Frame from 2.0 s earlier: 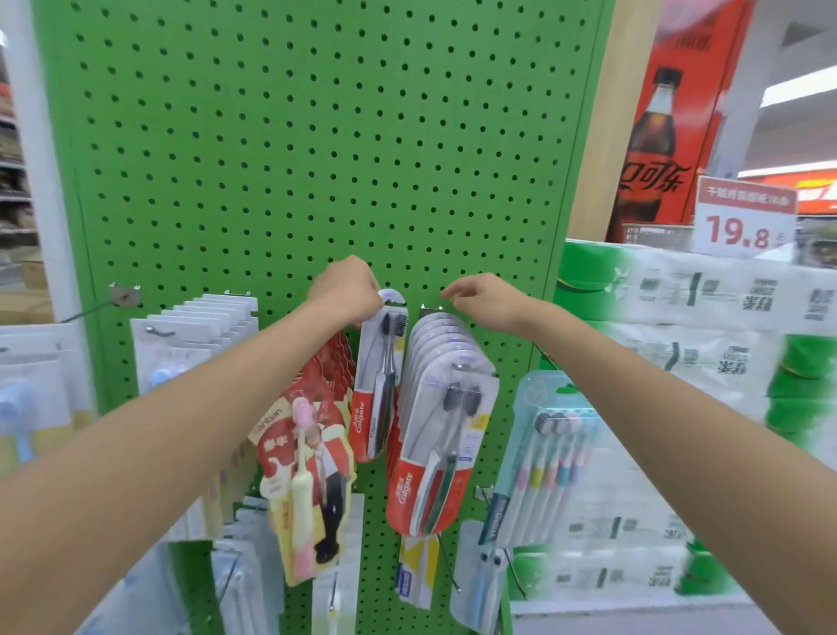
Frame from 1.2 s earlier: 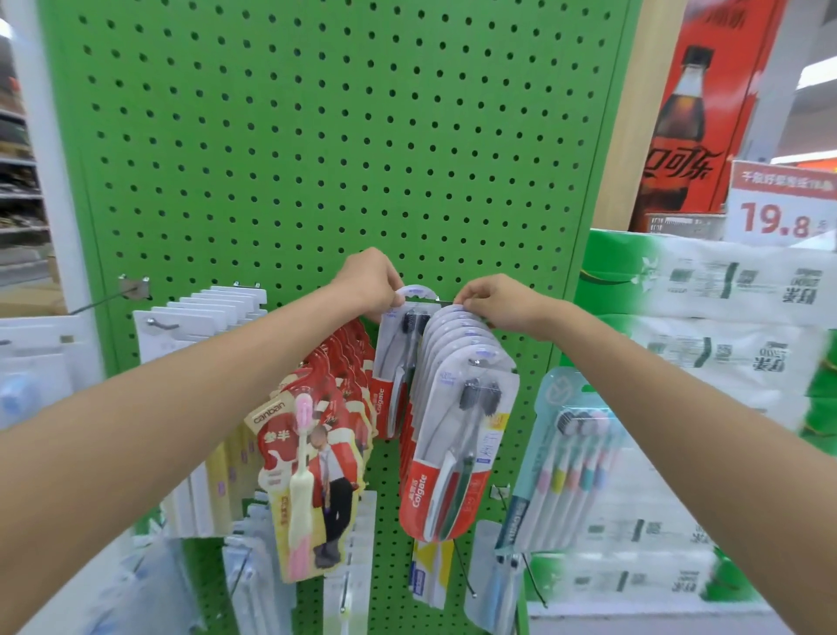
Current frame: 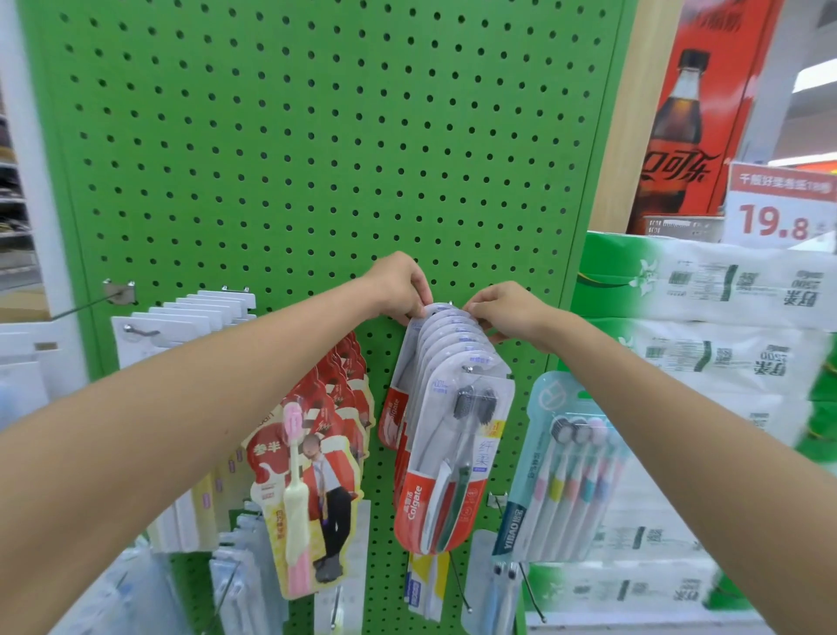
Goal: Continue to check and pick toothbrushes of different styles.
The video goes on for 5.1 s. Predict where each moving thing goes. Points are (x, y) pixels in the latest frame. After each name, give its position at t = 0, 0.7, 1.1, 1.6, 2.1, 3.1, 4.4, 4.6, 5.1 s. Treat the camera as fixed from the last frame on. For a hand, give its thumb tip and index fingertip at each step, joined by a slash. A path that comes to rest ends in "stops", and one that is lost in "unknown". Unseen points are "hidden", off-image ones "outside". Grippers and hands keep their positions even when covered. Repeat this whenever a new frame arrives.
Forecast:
teal five-toothbrush family pack: (570, 471) (570, 471) (570, 471) (570, 471) (570, 471) (594, 496) outside outside outside
left hand: (421, 317)/(426, 309) (420, 320)/(435, 315) (428, 302)/(427, 305) (471, 340)/(479, 340) (543, 524)/(523, 533) (559, 485)/(565, 477) outside outside outside
right hand: (472, 309)/(464, 321) (472, 309)/(465, 324) (473, 295)/(462, 296) (533, 344)/(514, 334) (608, 498)/(617, 487) (654, 449)/(628, 446) outside outside outside

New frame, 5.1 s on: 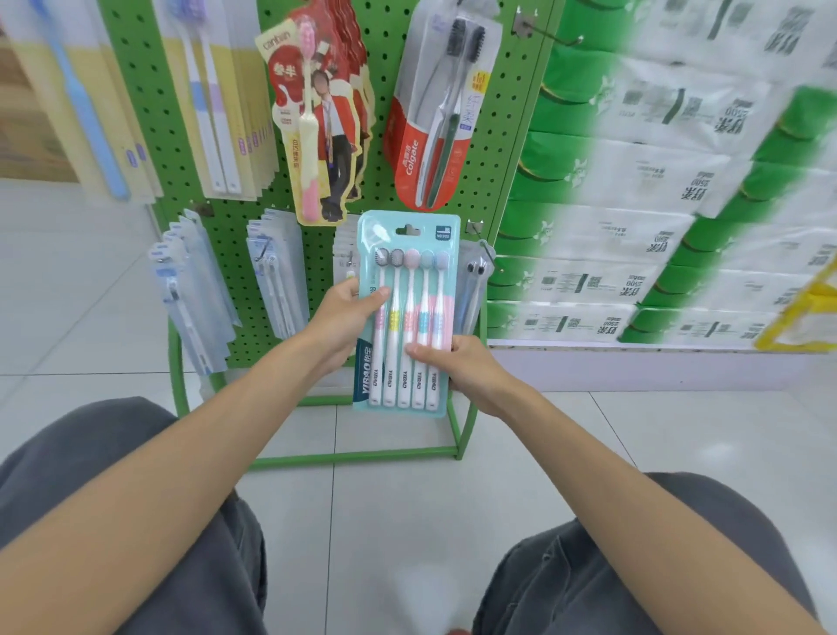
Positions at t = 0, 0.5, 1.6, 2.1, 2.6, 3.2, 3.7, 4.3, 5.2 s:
teal five-toothbrush family pack: (405, 314) (405, 299) (408, 348) (416, 366) (414, 362) (444, 353) (469, 317) (568, 141) (545, 125)
left hand: (388, 291)/(393, 290) (408, 279)/(399, 273) (380, 279)/(427, 322) (388, 291)/(444, 341) (376, 288)/(433, 337) (440, 317)/(453, 331) (454, 324)/(435, 285) (554, 166)/(507, 113) (527, 181)/(485, 122)
right hand: (407, 352)/(407, 349) (415, 392)/(395, 342) (418, 369)/(417, 343) (480, 284)/(457, 300) (474, 289)/(456, 297) (427, 303)/(442, 276) (513, 260)/(492, 272) (596, 119)/(594, 96) (575, 112)/(577, 103)

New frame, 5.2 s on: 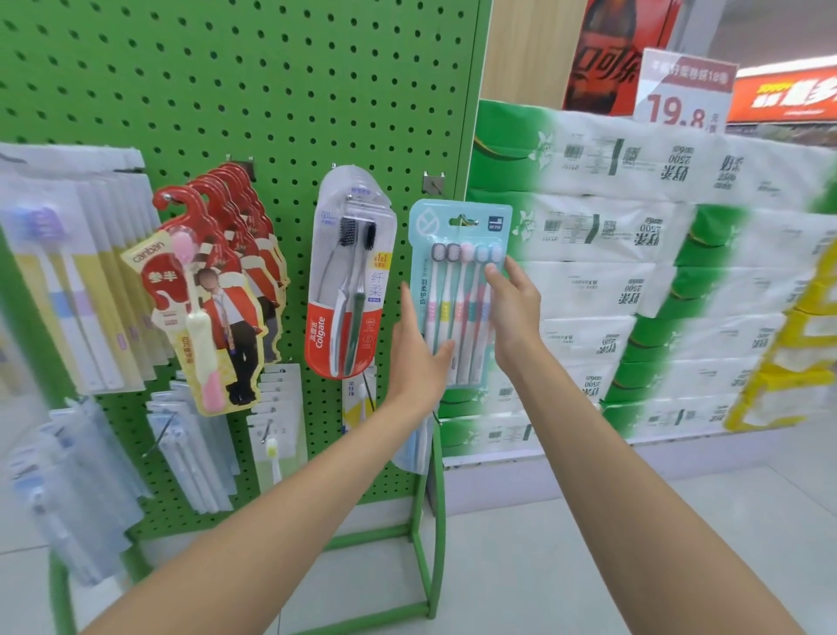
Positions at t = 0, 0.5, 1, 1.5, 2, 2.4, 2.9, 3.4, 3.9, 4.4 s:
teal five-toothbrush family pack: (455, 296) (376, 382) stops
pale blue single toothbrush pack: (59, 530) (59, 530) (59, 530) (59, 530) (63, 531) (90, 549) (79, 617) (103, 615) (103, 572) (101, 560)
left hand: (450, 339)/(400, 283) (438, 399)/(396, 353) (267, 512)/(265, 526) outside (25, 504)/(39, 506) (60, 509)/(75, 516) (82, 525)/(97, 540) (84, 538)/(101, 537) (55, 517)/(80, 507) (75, 530)/(89, 497)
right hand: (488, 271)/(492, 257) (496, 310)/(520, 294) (285, 509)/(277, 508) (63, 502)/(71, 469) (48, 478)/(61, 450) (95, 488)/(92, 496) (119, 491)/(120, 529) (95, 597)/(105, 628) outside outside/(96, 581)

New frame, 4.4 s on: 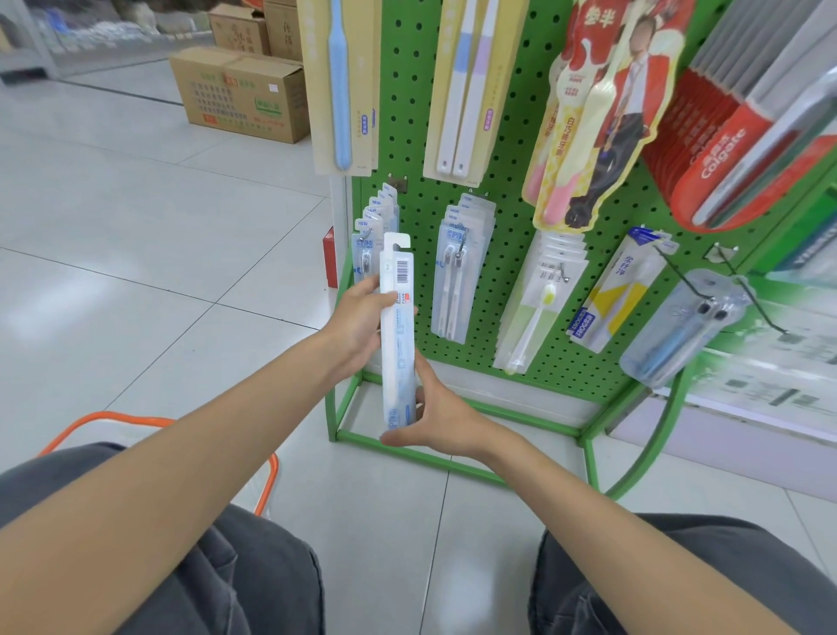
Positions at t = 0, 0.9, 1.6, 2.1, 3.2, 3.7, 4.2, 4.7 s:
pale blue single toothbrush pack: (398, 334) (407, 381) (403, 337) (378, 317) (359, 300) (339, 295) (360, 289) (364, 292)
pale blue single toothbrush pack: hidden hidden hidden hidden hidden hidden (381, 284) (399, 306)
left hand: (393, 300)/(396, 280) (420, 305)/(448, 327) (418, 316)/(396, 297) (394, 277)/(377, 262) (361, 255)/(363, 264) (350, 248)/(354, 240) (353, 258)/(355, 256) (351, 257)/(354, 254)
right hand: (381, 438)/(398, 348) (451, 294)/(436, 310) (430, 270)/(422, 267) (405, 245)/(400, 244) (375, 235)/(370, 227) (387, 234)/(381, 219) (386, 229)/(382, 230) (411, 255)/(408, 266)

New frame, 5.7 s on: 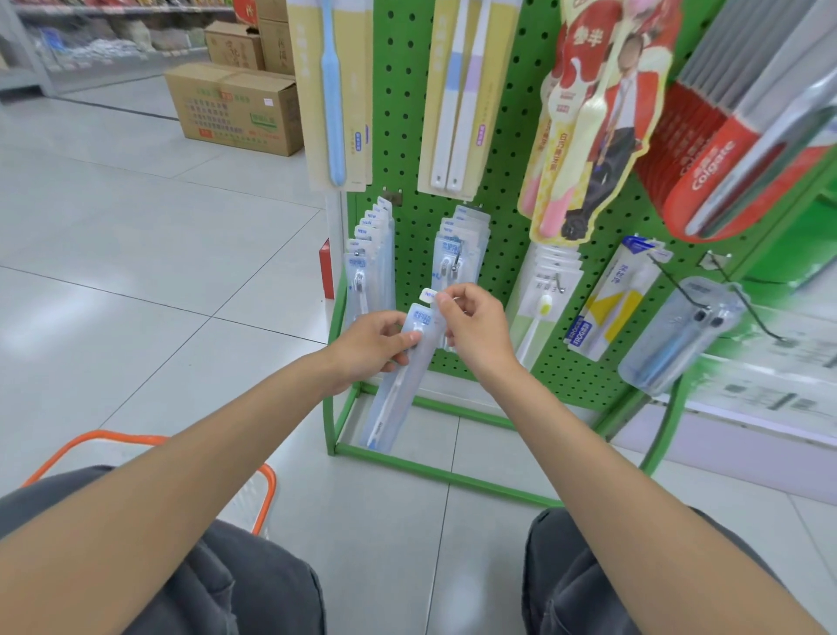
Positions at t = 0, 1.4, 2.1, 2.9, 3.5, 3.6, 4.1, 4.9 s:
pale blue single toothbrush pack: (402, 373) (404, 351) (400, 364) (420, 370) (419, 356) (421, 348) (405, 301) (389, 297)
left hand: (420, 333)/(421, 339) (427, 309)/(397, 286) (402, 318)/(421, 304) (418, 325)/(441, 310) (425, 336)/(418, 306) (412, 328)/(411, 298) (354, 257)/(357, 238) (362, 263)/(359, 237)
right hand: (439, 293)/(440, 305) (396, 422)/(390, 394) (402, 381)/(401, 386) (445, 307)/(442, 314) (430, 293)/(444, 324) (429, 291)/(444, 318) (416, 257)/(414, 278) (394, 252)/(391, 270)

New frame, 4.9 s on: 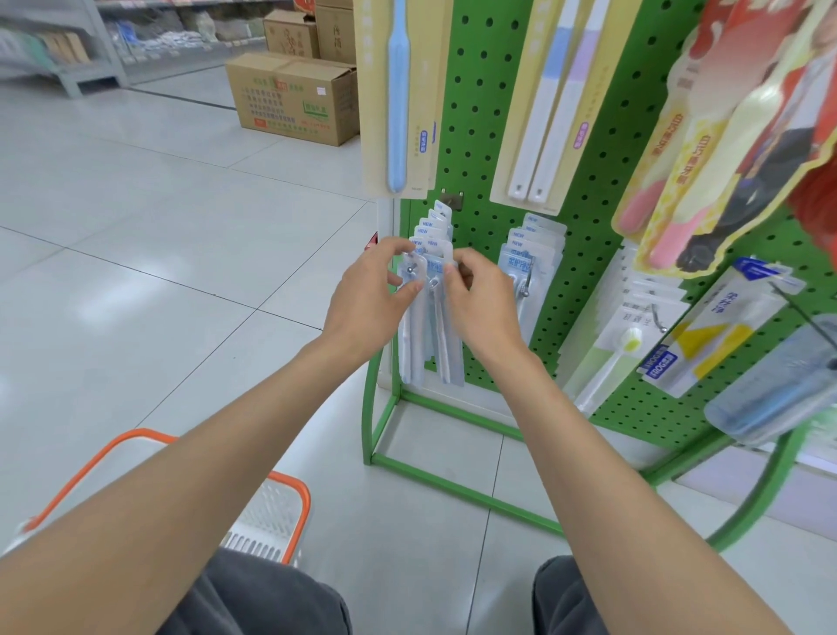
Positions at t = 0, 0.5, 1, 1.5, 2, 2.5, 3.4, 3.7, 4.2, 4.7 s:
pale blue single toothbrush pack: (445, 318) (424, 335) hidden hidden hidden hidden hidden hidden hidden hidden
pale blue single toothbrush pack: hidden hidden hidden (435, 310) (460, 349) (462, 406) (470, 380) (464, 380) (473, 360) (495, 360)
left hand: (417, 279)/(415, 248) (416, 276)/(411, 253) (424, 272)/(430, 244) (422, 274)/(429, 242) (418, 281)/(411, 233) (475, 382)/(444, 382) (470, 330)/(470, 330) (464, 325)/(464, 325) (475, 337)/(473, 332) (476, 338)/(489, 333)
right hand: (454, 267)/(449, 288) (434, 271)/(423, 275) (445, 257)/(441, 253) (442, 259)/(441, 261) (474, 301)/(472, 309) (494, 324)/(507, 345) (471, 400)/(476, 416) (460, 457)/(463, 453) (460, 470)/(452, 443) (481, 403)/(467, 378)

